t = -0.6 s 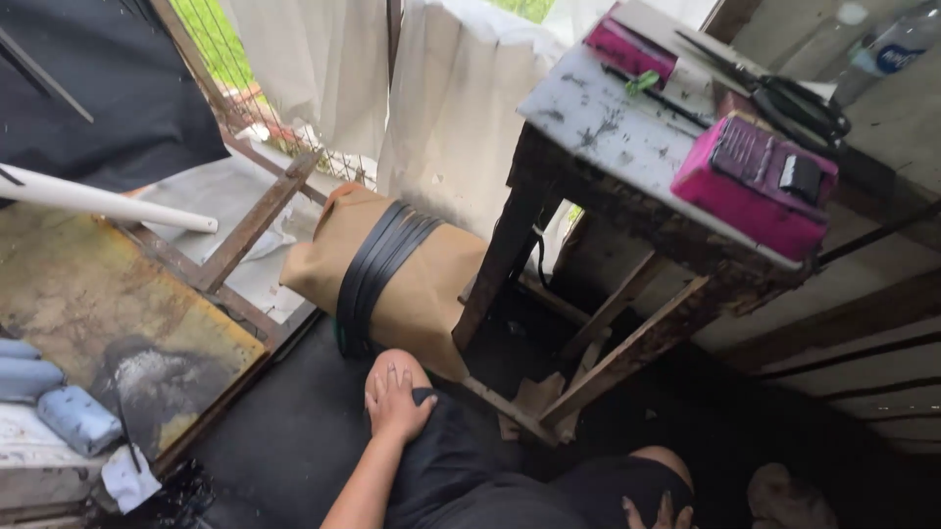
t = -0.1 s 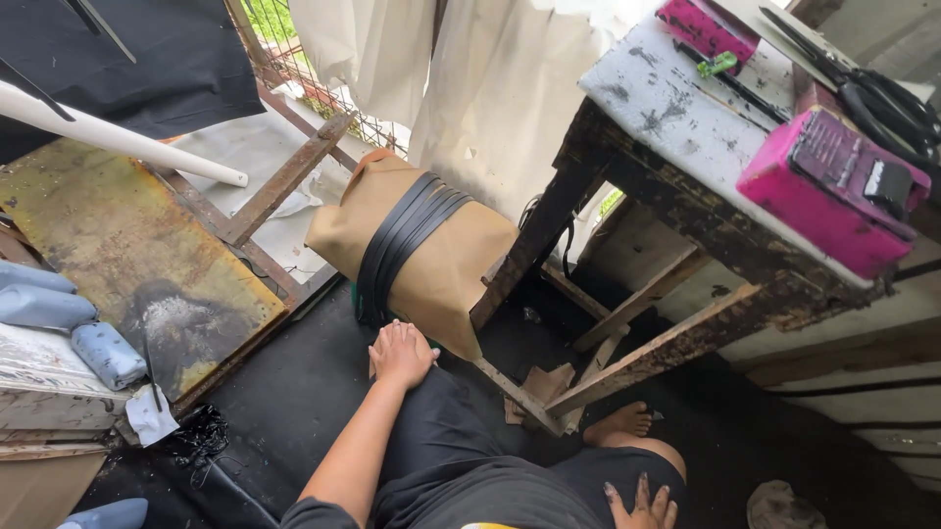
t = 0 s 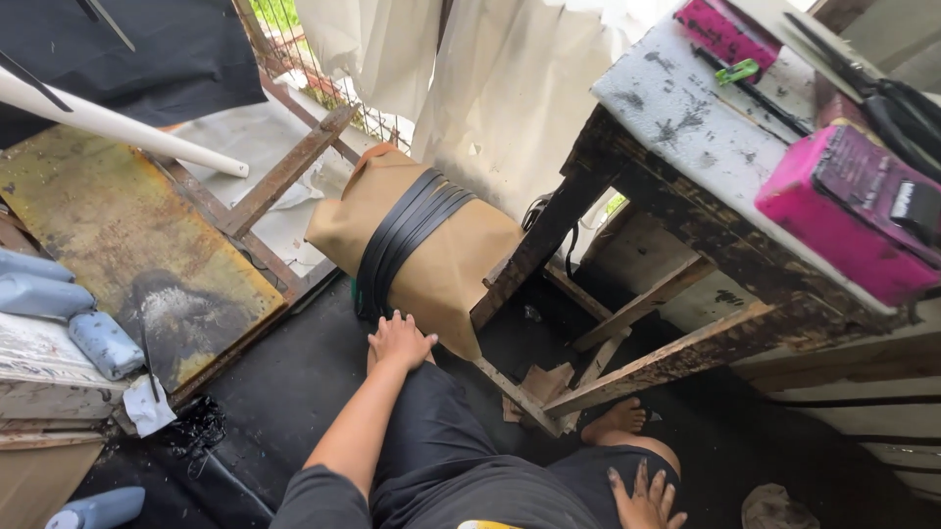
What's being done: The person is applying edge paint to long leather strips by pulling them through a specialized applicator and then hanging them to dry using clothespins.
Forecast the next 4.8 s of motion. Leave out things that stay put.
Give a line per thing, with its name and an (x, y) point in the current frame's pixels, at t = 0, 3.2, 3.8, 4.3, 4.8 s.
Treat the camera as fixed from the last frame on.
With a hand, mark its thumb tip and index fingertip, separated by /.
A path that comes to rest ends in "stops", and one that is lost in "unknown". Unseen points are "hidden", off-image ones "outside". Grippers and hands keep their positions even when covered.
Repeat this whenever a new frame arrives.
long black leather strip: hidden (431, 326) (536, 392) (625, 447) (703, 387)
left hand: (435, 334)/(407, 315) (273, 190)/(285, 179) unknown

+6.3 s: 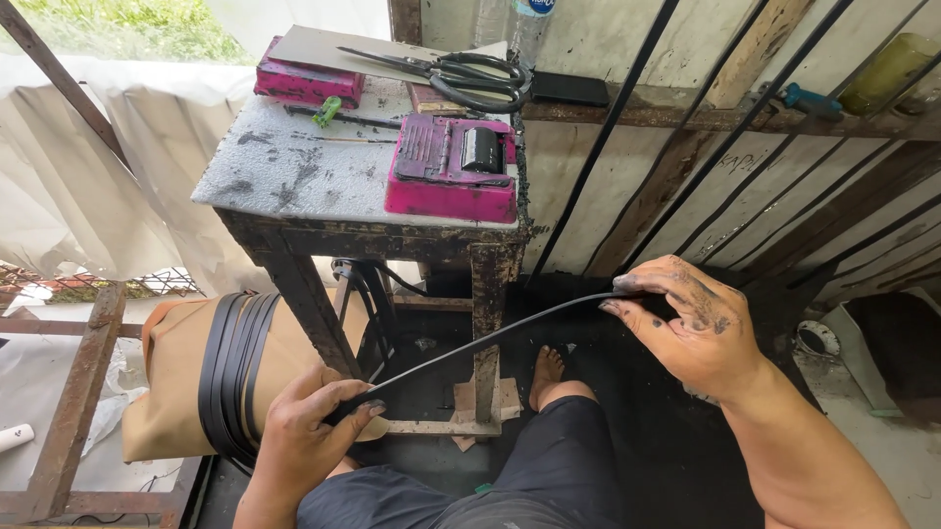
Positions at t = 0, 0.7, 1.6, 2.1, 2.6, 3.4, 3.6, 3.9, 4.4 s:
long black leather strip: (478, 344) (486, 409) (464, 425) (471, 436) (476, 432) (405, 385) (392, 350) (364, 273) hidden
left hand: (374, 406)/(366, 392) (418, 492)/(424, 483) (455, 393)/(470, 382) (401, 348)/(410, 340) (416, 397)/(446, 381) (407, 425)/(421, 414) (402, 362)/(410, 349) (387, 284)/(389, 272) (366, 257)/(357, 252)
right hand: (604, 308)/(620, 289) (563, 311)/(565, 318) (486, 381)/(467, 364) (492, 472)/(484, 443) (486, 453)/(481, 426) (390, 323)/(404, 301) (431, 401)/(426, 375) (495, 445)/(489, 435) (568, 461)/(574, 450)

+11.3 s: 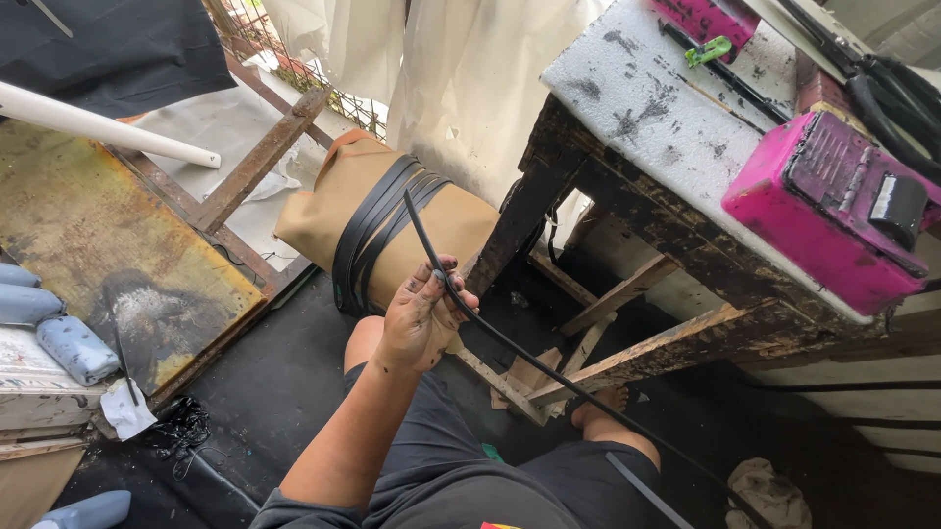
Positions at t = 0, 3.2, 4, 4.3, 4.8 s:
long black leather strip: (573, 389) (759, 513) (635, 451) (553, 396) (546, 377)

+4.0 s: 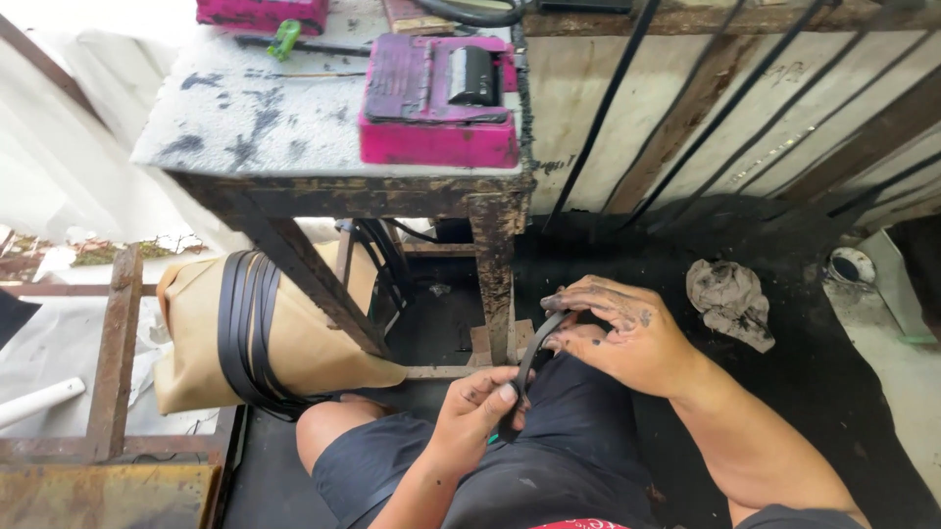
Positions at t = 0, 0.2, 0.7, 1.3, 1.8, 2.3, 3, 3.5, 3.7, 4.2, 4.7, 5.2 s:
long black leather strip: (526, 360) (460, 362) (447, 351) (390, 273) (428, 294) (401, 227) hidden hidden hidden hidden hidden hidden
long black leather strip: hidden hidden hidden hidden hidden hidden hidden (264, 298) (260, 299) (336, 392) (356, 373) (368, 362)
left hand: (511, 389)/(529, 374) (457, 365)/(458, 350) (430, 373)/(445, 370) (413, 315)/(415, 315) (389, 214)/(385, 213) (422, 215)/(409, 204) (289, 359)/(292, 363) (263, 353)/(258, 354) (268, 348)/(263, 348) (306, 382)/(304, 370) (339, 377)/(336, 352) (336, 362)/(347, 348)
right hand: (553, 347)/(550, 303) (499, 379)/(496, 319) (424, 314)/(412, 312) (394, 277)/(409, 248) (459, 391)/(454, 367) (561, 380)/(558, 375) (578, 377)/(591, 361) (576, 382)/(591, 366) (569, 384)/(580, 370) (425, 406)/(408, 367) (442, 395)/(425, 373) (472, 390)/(453, 374)

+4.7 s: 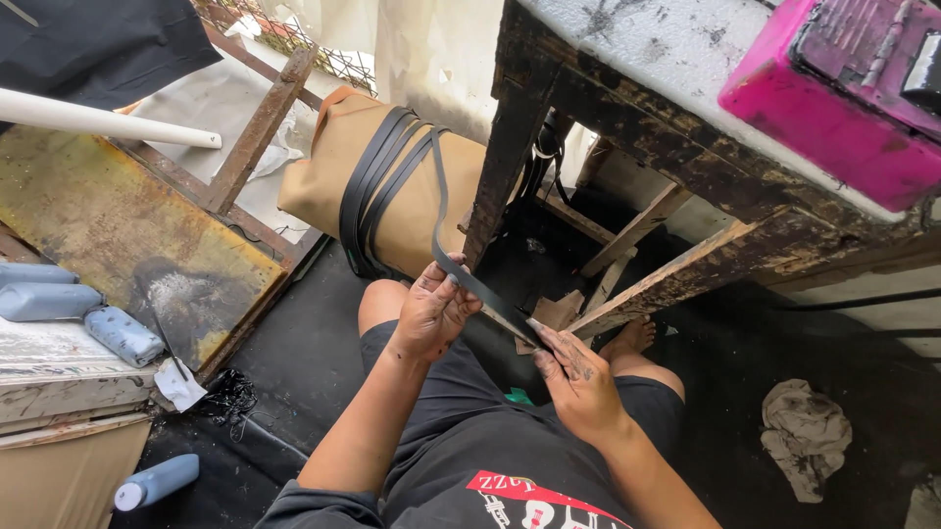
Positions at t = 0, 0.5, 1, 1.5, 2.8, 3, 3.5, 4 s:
long black leather strip: (473, 287) (488, 285) (446, 285) (425, 279) (547, 369) (569, 385) (622, 282) outside
left hand: (454, 280)/(462, 256) (461, 266)/(476, 260) (302, 202)/(322, 182) (280, 184)/(296, 135) (456, 321)/(470, 292) (557, 385)/(555, 379) (442, 216)/(456, 202) outside
right hand: (540, 358)/(536, 328) (566, 370)/(555, 344) (638, 387)/(636, 380) (594, 389)/(590, 384) (571, 393)/(574, 405) (584, 400)/(576, 393) (817, 402)/(793, 356) outside

